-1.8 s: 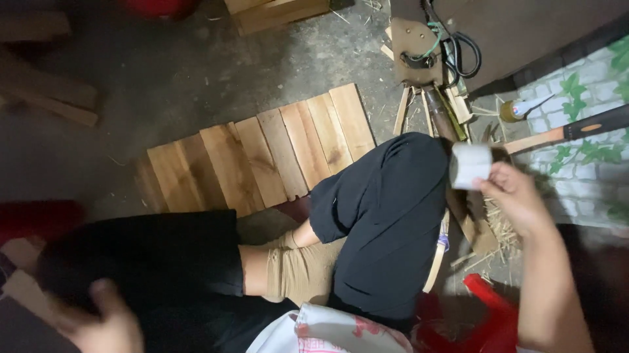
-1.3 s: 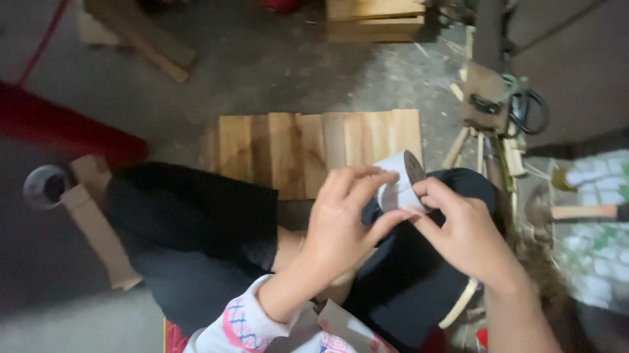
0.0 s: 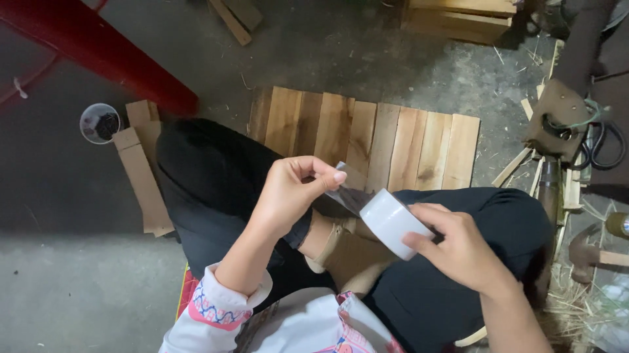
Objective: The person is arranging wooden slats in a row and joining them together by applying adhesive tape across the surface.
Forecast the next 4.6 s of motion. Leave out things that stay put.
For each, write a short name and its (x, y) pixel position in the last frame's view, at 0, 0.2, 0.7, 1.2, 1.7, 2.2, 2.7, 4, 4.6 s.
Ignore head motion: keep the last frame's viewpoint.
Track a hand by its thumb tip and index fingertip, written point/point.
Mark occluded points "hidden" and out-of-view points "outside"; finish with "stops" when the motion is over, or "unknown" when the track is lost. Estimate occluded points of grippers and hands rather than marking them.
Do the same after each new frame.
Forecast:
roll of clear tape: (395, 225) (400, 229) (403, 240) (425, 241) (447, 241) (466, 248) (455, 241) (553, 141) (496, 107)
left hand: (342, 179)/(338, 182) (316, 173)/(314, 174) (314, 172)/(312, 176) (294, 144)/(288, 149) (239, 122)/(238, 129) (219, 112)/(219, 119) (210, 107)/(209, 114) (229, 49)/(228, 58) (257, 61)/(250, 77)
right hand: (406, 240)/(404, 217) (425, 260)/(406, 233) (408, 246)/(398, 225) (435, 251)/(428, 217) (485, 268)/(459, 246) (507, 263)/(485, 257) (490, 271)/(477, 249) (582, 122)/(565, 132) (509, 102)/(514, 106)

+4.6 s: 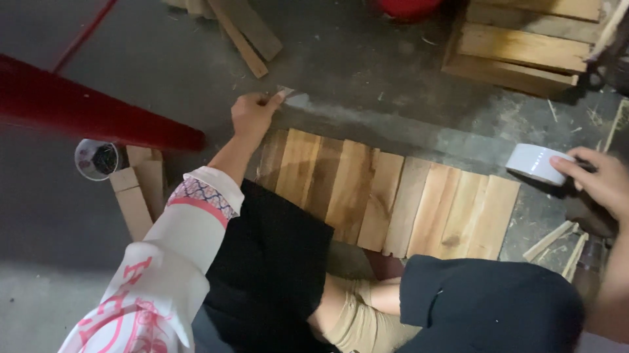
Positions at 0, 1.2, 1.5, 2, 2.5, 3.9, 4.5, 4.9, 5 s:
roll of clear tape: (540, 165) (493, 146) stops
thin tapered wooden stick: (238, 38) (238, 38) (238, 36) (236, 35) (244, 45) (262, 31) (239, 63) stops
left hand: (279, 97)/(270, 112) (273, 91)/(263, 104) (273, 91)/(263, 105) (271, 91)/(258, 102) (274, 93)/(262, 105) (267, 106)/(260, 110) (269, 103)/(259, 108) (259, 101)/(253, 109) (258, 102)/(254, 107)
right hand: (557, 164)/(562, 167) (260, 63)/(268, 52) (256, 62)/(265, 51) (255, 64)/(260, 54) (279, 75)/(281, 68) (276, 62)/(279, 56) (274, 81)/(281, 74) (434, 128)/(439, 121) (470, 133)/(481, 120)

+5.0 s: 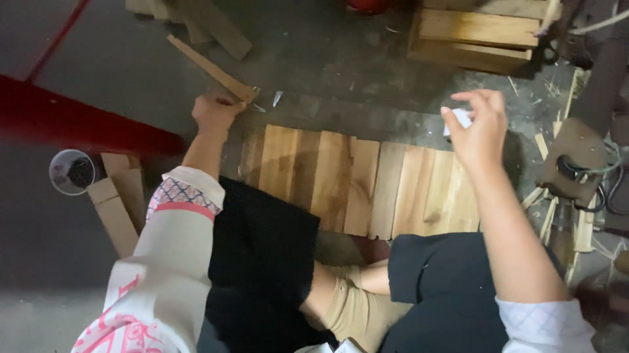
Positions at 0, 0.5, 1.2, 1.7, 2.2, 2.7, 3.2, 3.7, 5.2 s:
roll of clear tape: (458, 122) (464, 124) (464, 122) (456, 117) (457, 121) (462, 121) (474, 122) (473, 124) (492, 122)
thin tapered wooden stick: (211, 69) (211, 69) (208, 71) (190, 73) (196, 68) (211, 67) stops
left hand: (235, 105)/(231, 111) (239, 107)/(235, 110) (236, 103)/(237, 89) (232, 109)/(228, 86) (220, 119)/(226, 86) stops
right hand: (442, 113)/(450, 101) (458, 116)/(465, 101) (459, 117)/(466, 105) (451, 114)/(465, 106) (452, 112)/(468, 112) (470, 116)/(469, 116) (488, 111)/(490, 127) (491, 123)/(493, 120) (490, 117)/(501, 109)

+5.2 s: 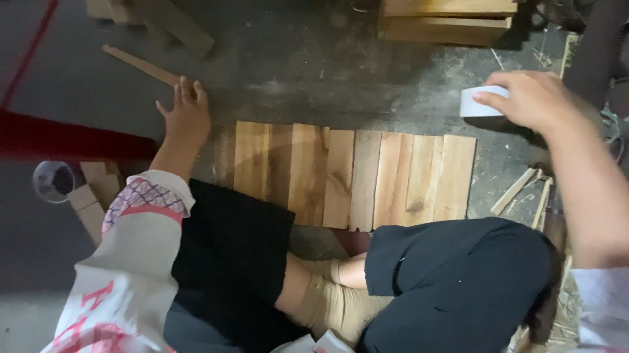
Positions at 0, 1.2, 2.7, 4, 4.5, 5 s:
roll of clear tape: (484, 102) (497, 119) (553, 104) (541, 111) (539, 106) (545, 103)
left hand: (199, 115)/(197, 83) (183, 128)/(180, 81) (185, 121)/(179, 84) (184, 113)/(178, 85) (182, 117)/(177, 81) (212, 53)/(211, 31)
right hand: (480, 97)/(493, 87) (506, 107)/(511, 109) (567, 108)/(575, 108) (532, 117)/(559, 104) (531, 114)/(558, 99) (539, 107)/(559, 93)

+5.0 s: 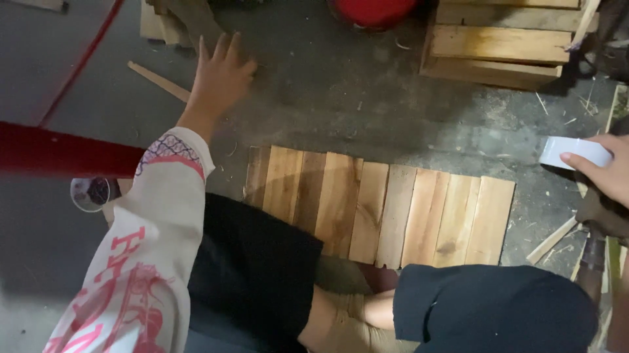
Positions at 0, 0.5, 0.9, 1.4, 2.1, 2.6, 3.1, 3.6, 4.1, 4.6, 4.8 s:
narrow dark wooden slat: (257, 176) (257, 176) (257, 176) (258, 173) (245, 171) (318, 121) (247, 142) (251, 126) (257, 121) stops
flat grey-brown wooden plank: (197, 20) (209, 30) (199, 48) stops
left hand: (247, 79)/(249, 59) (211, 56)/(204, 31) (247, 172)/(237, 172) (262, 187)/(239, 177) (239, 166)/(236, 156) (192, 255)/(168, 230) (247, 132)/(233, 118) (226, 152)/(236, 143) (244, 160)/(257, 142) (252, 152)/(259, 140) (250, 158)/(257, 137)
right hand: (568, 158)/(589, 146) (574, 156)/(592, 137) (567, 157)/(597, 130) (564, 154)/(620, 117) (293, 233)/(305, 216) (323, 152)/(322, 152) (251, 185)/(254, 186) (251, 167)/(256, 165) (251, 164)/(262, 160) (246, 170)/(262, 162) (252, 164)/(263, 157)

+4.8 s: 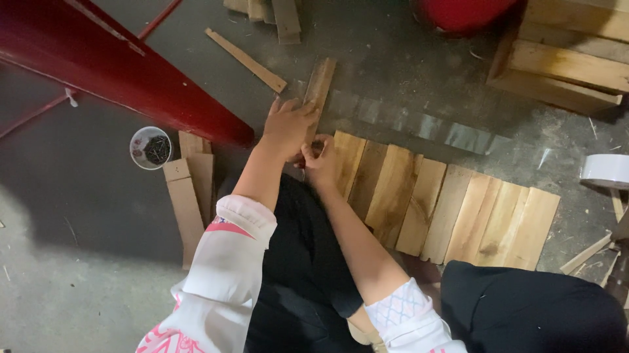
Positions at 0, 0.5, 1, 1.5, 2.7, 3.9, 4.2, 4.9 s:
narrow dark wooden slat: (316, 99) (308, 99) (305, 96) (307, 97) (302, 100) (304, 94) stops
wide light wooden slat: (358, 172) (358, 172) (358, 172) (358, 172) (346, 174) (349, 131) (337, 99) (329, 102)
left hand: (307, 135)/(316, 117) (306, 136)/(314, 111) (299, 127)/(310, 109) (300, 137)/(312, 108) (295, 130)/(299, 123) (291, 114)/(296, 107) (300, 129)/(312, 109) (301, 130)/(314, 109)
right hand: (302, 144)/(311, 139) (292, 147)/(303, 142) (290, 149)/(301, 143) (285, 144)/(300, 142) (343, 157)/(359, 141) (346, 154)/(363, 151) (342, 112)/(361, 95) (337, 116)/(353, 100)

